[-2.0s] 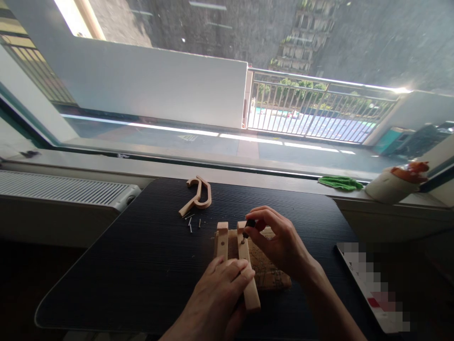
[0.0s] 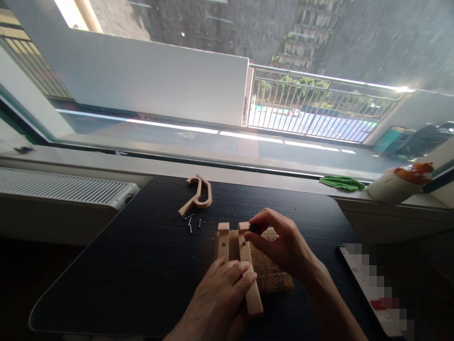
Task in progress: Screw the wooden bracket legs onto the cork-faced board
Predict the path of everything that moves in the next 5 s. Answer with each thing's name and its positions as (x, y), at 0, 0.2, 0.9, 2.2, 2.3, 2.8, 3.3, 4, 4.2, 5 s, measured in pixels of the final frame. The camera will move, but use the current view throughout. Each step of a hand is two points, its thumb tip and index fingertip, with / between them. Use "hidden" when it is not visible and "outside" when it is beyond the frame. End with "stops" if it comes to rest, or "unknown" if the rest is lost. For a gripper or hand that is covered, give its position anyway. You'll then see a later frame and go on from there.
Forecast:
right hand: (249, 237)/(251, 228) (247, 236)/(244, 226) (252, 233)/(241, 220) (256, 231)/(242, 218) (254, 232)/(243, 219) (255, 232)/(243, 221) (252, 233)/(243, 220) (257, 233)/(240, 220) (254, 233)/(242, 220) (253, 232)/(245, 222)

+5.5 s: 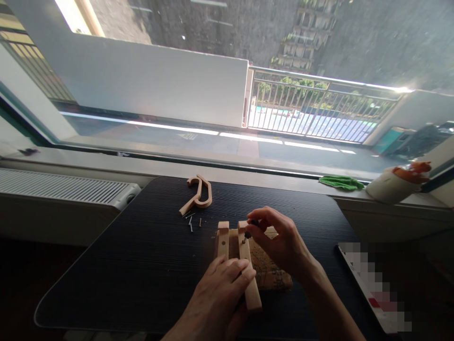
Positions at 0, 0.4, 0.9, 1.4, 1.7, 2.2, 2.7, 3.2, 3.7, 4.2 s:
right hand: (250, 229)/(249, 223) (253, 230)/(241, 217) (250, 229)/(249, 219) (254, 229)/(242, 217) (252, 229)/(246, 218) (250, 230)/(244, 220) (252, 229)/(249, 221) (251, 230)/(241, 220) stops

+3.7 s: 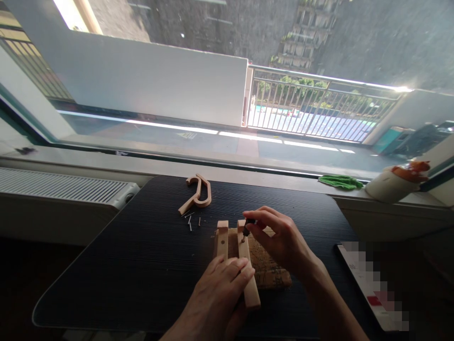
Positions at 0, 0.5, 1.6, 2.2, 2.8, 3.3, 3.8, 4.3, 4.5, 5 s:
right hand: (252, 228)/(243, 217) (256, 228)/(242, 218) (255, 233)/(237, 223) (252, 230)/(237, 224) (250, 229)/(238, 220) (253, 227)/(241, 219) (256, 226)/(246, 224) (252, 227)/(239, 222) stops

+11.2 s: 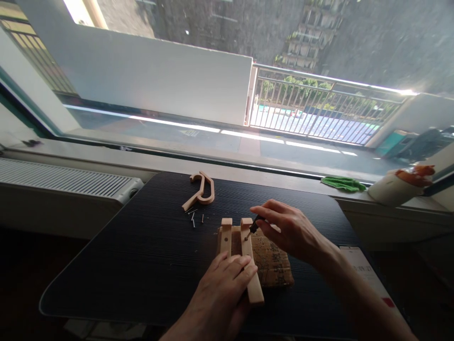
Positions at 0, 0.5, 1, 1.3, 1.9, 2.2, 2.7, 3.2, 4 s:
short black screwdriver: (255, 224) (258, 225) (254, 225) (253, 221) (252, 229) (253, 228) (247, 217) (253, 220) (247, 216)
small metal screw: (246, 239) (246, 238) (246, 238) (246, 238) hidden hidden hidden hidden (257, 238)
left hand: (243, 296)/(262, 270) (241, 297)/(262, 269) (241, 296)/(262, 270) (242, 295)/(261, 270) (238, 300)/(252, 265) (252, 234)/(250, 234) (255, 225)/(247, 228) (261, 225)/(259, 224) (259, 222)/(254, 214)
right hand: (260, 224)/(248, 212) (259, 224)/(257, 223) (251, 230)/(247, 226) (245, 224)/(248, 220) (253, 221)/(246, 223) (253, 217)/(248, 221) (251, 305)/(254, 273) (248, 297)/(245, 277) (249, 294)/(244, 275)

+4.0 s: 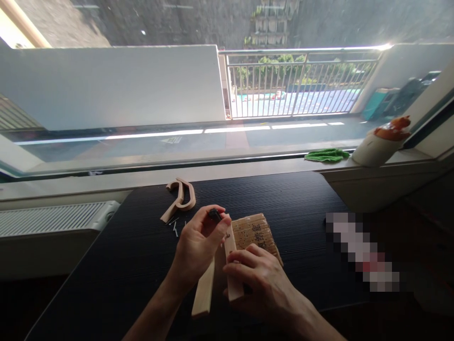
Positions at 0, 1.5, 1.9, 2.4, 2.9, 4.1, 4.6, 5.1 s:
short black screwdriver: (215, 216) (216, 214) (214, 219) (217, 215) (215, 213) (224, 224) (218, 216) (217, 216)
left hand: (228, 219)/(224, 212) (223, 217)/(225, 210) (227, 219)/(221, 216) (227, 219)/(226, 204) (221, 219)/(225, 203) (230, 226)/(231, 211) (222, 221)/(225, 207) (227, 221)/(223, 204)

